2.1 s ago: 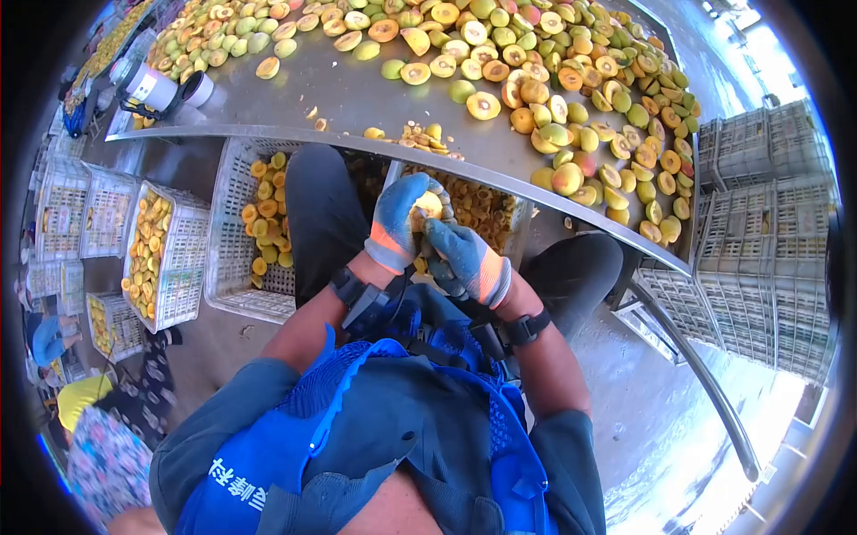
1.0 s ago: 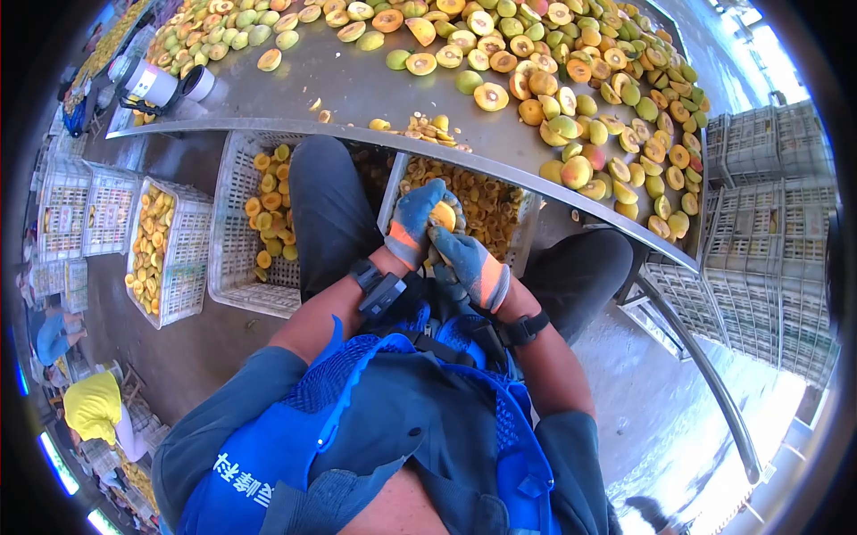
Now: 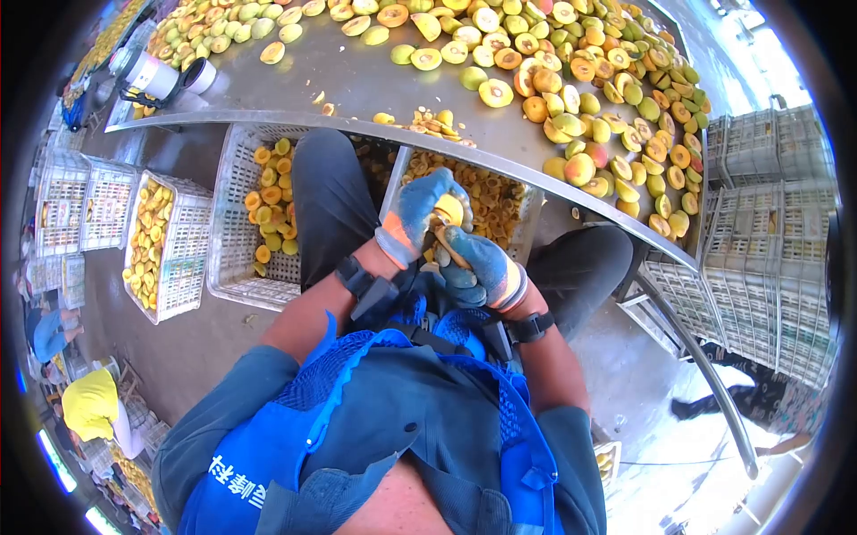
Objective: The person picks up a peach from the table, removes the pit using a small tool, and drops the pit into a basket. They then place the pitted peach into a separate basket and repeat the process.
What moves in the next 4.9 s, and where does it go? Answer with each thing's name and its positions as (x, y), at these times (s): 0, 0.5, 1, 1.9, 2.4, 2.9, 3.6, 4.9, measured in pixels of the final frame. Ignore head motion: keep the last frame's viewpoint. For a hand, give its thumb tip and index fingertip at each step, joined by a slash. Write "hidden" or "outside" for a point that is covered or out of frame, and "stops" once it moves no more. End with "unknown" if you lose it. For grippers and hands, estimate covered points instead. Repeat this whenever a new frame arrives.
small pitting tool: (446, 243) (450, 222) (468, 224) (503, 154) (479, 179) (476, 184) (467, 190) (452, 238)
yellow peach half: (449, 209) (267, 148) hidden hidden hidden hidden hidden hidden
yellow peach half: (495, 92) (495, 92) (495, 92) (480, 125) (468, 163) (466, 166) (470, 170) (360, 157)
left hand: (443, 173)/(459, 198) (299, 140)/(282, 127) (472, 185)/(470, 174) (472, 117)/(485, 103) (457, 154)/(474, 136) (452, 151)/(472, 145) (455, 155)/(477, 152) (355, 141)/(363, 135)
right hand: (456, 228)/(444, 260) (448, 229)/(460, 240) (468, 230)/(473, 232) (496, 173)/(492, 165) (472, 186)/(465, 194) (474, 184)/(456, 200) (459, 205)/(454, 199) (444, 245)/(454, 255)

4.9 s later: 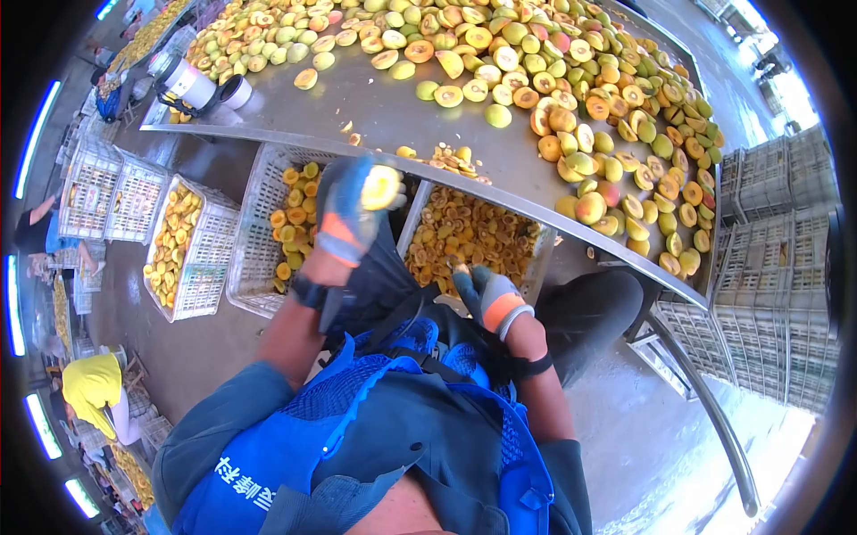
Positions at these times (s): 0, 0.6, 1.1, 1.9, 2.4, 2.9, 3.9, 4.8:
small pitting tool: (462, 270) (485, 266) (508, 195) (479, 217) (475, 232) (480, 252) (487, 232) (483, 227)
green peach half: (498, 115) (504, 115) (482, 148) (472, 200) (475, 213) (457, 204) hidden hidden
yellow-green peach half: (449, 95) (449, 95) (449, 95) (449, 95) (449, 95) (449, 95) (458, 104) (473, 212)
green peach half: (427, 90) (427, 90) (427, 90) (427, 90) (427, 90) (427, 90) (468, 132) (486, 144)
left hand: (375, 172)/(384, 166) (508, 127)/(505, 104) (463, 146)/(495, 130) (459, 177)/(482, 179) (459, 178)/(485, 202) (449, 165)/(477, 190) (468, 106)/(465, 95) (469, 193)/(486, 194)
right hand: (454, 276)/(463, 286) (486, 271)/(488, 278) (501, 210)/(495, 204) (476, 224)/(481, 216) (476, 234)/(466, 256) (496, 249)/(480, 274) (487, 239)/(494, 250) (479, 234)/(476, 243)

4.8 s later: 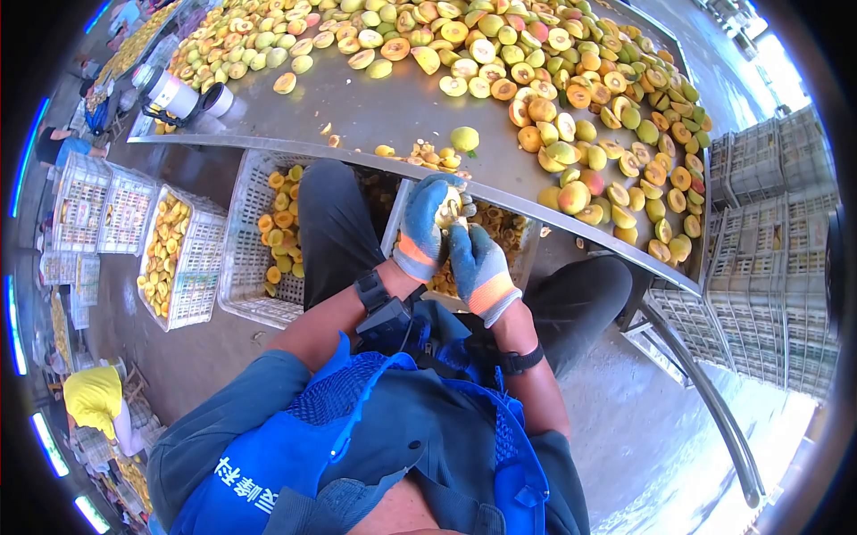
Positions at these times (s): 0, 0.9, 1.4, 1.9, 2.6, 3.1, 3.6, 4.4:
small pitting tool: (459, 222) (452, 238) (457, 260) (453, 267) (456, 259) (469, 261) (497, 224) (445, 212)
yellow-green peach half: (447, 207) (451, 216) (458, 232) (454, 240) hidden hidden hidden hidden
orange peach half: (518, 112) (518, 112) (518, 112) (518, 112) (518, 112) (518, 110) (447, 150) (428, 194)
left hand: (443, 188)/(461, 188) (438, 185)/(460, 200) (453, 205)/(468, 226) (450, 210)/(465, 234) (282, 147)/(271, 135) (529, 115)/(515, 109) (450, 136)/(462, 138) (405, 174)/(438, 168)
right hand: (455, 229)/(454, 239) (458, 236)/(450, 265) (462, 248)/(457, 274) (458, 251)/(452, 276) (451, 264)/(466, 261) (466, 264)/(475, 266) (493, 233)/(492, 235) (441, 226)/(449, 227)

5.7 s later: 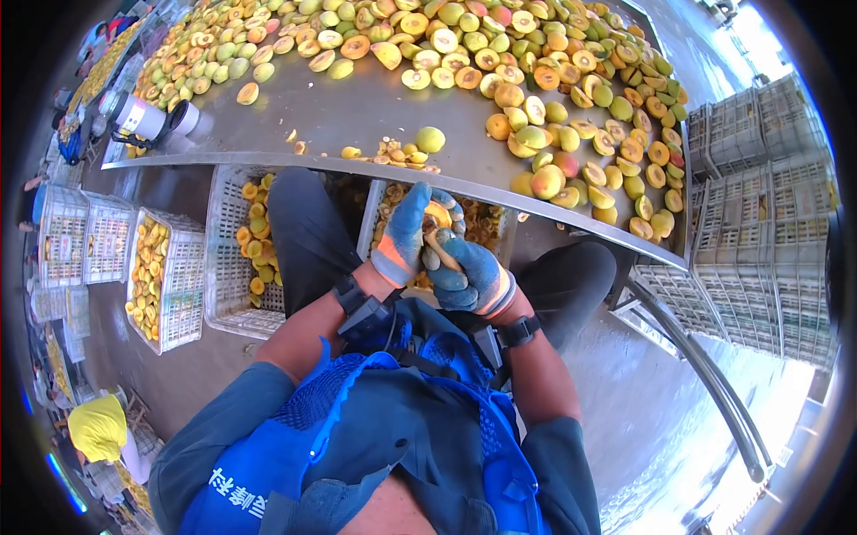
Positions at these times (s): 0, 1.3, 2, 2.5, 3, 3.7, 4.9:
small pitting tool: (438, 246) (461, 221) (424, 209) (424, 218) (425, 228) (435, 248) (470, 195)
green peach half: (430, 139) (418, 136) (409, 191) (416, 200) (418, 210) (397, 189) hidden
orange-yellow peach half: (491, 86) (491, 86) (491, 86) (491, 86) (491, 86) (491, 86) (430, 130)
left hand: (418, 186)/(446, 204) (421, 140)/(431, 121) (386, 178)/(414, 166) (395, 175)/(424, 179) (390, 173)/(426, 196) (384, 151)/(411, 167) (424, 128)/(436, 121)
right hand: (447, 235)/(435, 263) (458, 232)/(454, 237) (421, 220)/(426, 225) (422, 229)/(429, 225) (422, 238)/(427, 245) (444, 244)/(436, 272) (468, 206)/(462, 210)

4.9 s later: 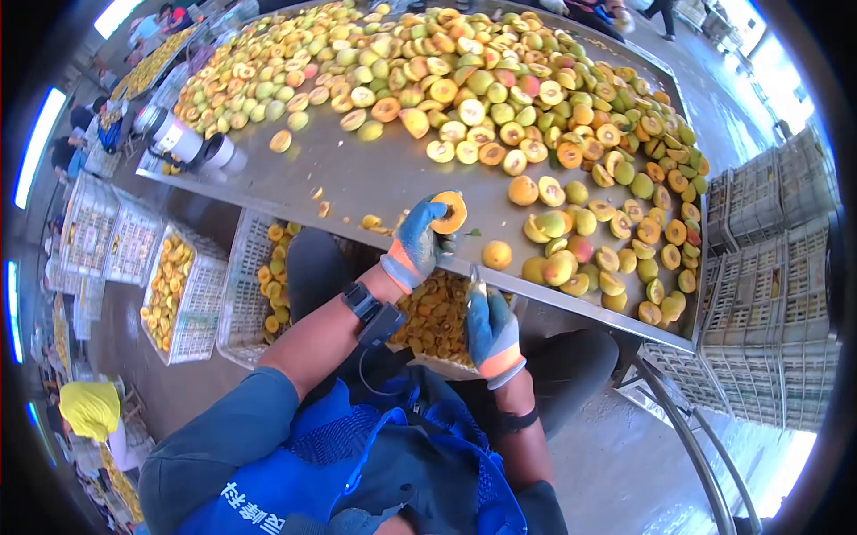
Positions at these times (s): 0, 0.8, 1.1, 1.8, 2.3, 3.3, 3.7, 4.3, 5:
small pitting tool: (477, 285) (435, 287) (433, 286) (426, 293) (421, 303) (422, 343) (426, 336) (468, 324) (447, 291)
orange-yellow peach half: (447, 211) (421, 273) (425, 272) (420, 281) (421, 286) (422, 315) (266, 248) hidden hidden
orange peach half: (497, 254) (497, 254) (497, 254) (497, 254) (497, 254) (497, 254) (497, 254) (497, 248) (425, 276)
left hand: (440, 212)/(453, 204) (417, 268)/(421, 256) (425, 277)/(429, 266) (429, 276)/(428, 270) (400, 255)/(425, 273) (429, 288)/(436, 312) (285, 241)/(271, 223) (505, 253)/(497, 233) (405, 266)/(430, 243)
right hand: (473, 296)/(468, 297) (429, 297)/(441, 301) (425, 295)/(428, 300) (424, 301)/(426, 292) (419, 310)/(416, 318) (427, 329)/(418, 358) (423, 340)/(440, 346) (460, 334)/(468, 332) (442, 305)/(441, 308)

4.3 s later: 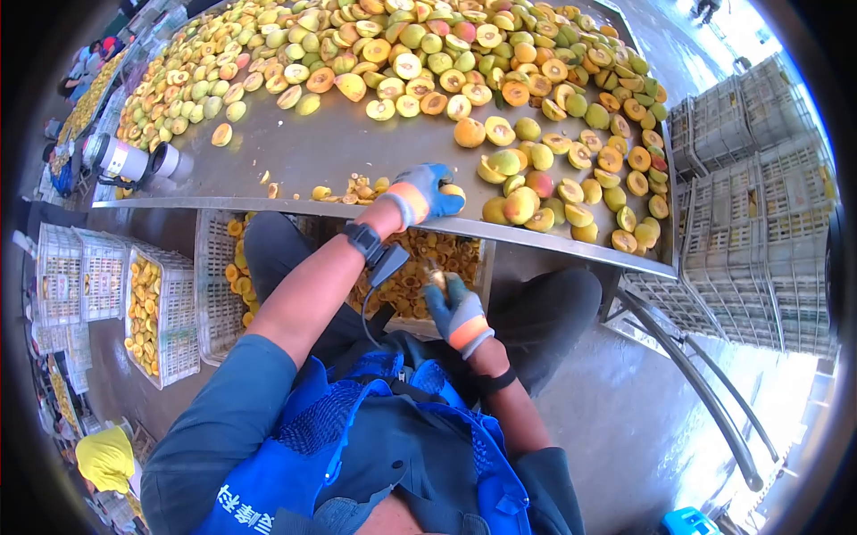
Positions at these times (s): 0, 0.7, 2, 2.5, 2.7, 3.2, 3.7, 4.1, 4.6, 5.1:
small pitting tool: (435, 277) (404, 246) (396, 267) (386, 277) (383, 281) (387, 282) (386, 288) (395, 302) (401, 306) (408, 311)
orange peach half: (451, 195) (368, 238) (376, 263) (369, 273) (367, 275) (372, 277) (382, 279) (389, 280) (397, 284) (406, 293)
left hand: (460, 198)/(450, 180) (354, 226)/(375, 198) (368, 234)/(388, 239) (355, 236)/(377, 244) (350, 240)/(372, 253) (361, 242)/(382, 258) (374, 245)/(396, 265) (397, 262)/(401, 270) (394, 255)/(409, 275) (406, 265)/(417, 287)
right hand: (428, 289)/(436, 285) (401, 261)/(401, 264) (391, 277)/(400, 279) (386, 283)/(382, 302) (379, 291)/(380, 301) (382, 292)/(391, 297) (392, 292)/(391, 319) (396, 292)/(395, 320) (404, 294)/(403, 321) (412, 299)/(407, 325)

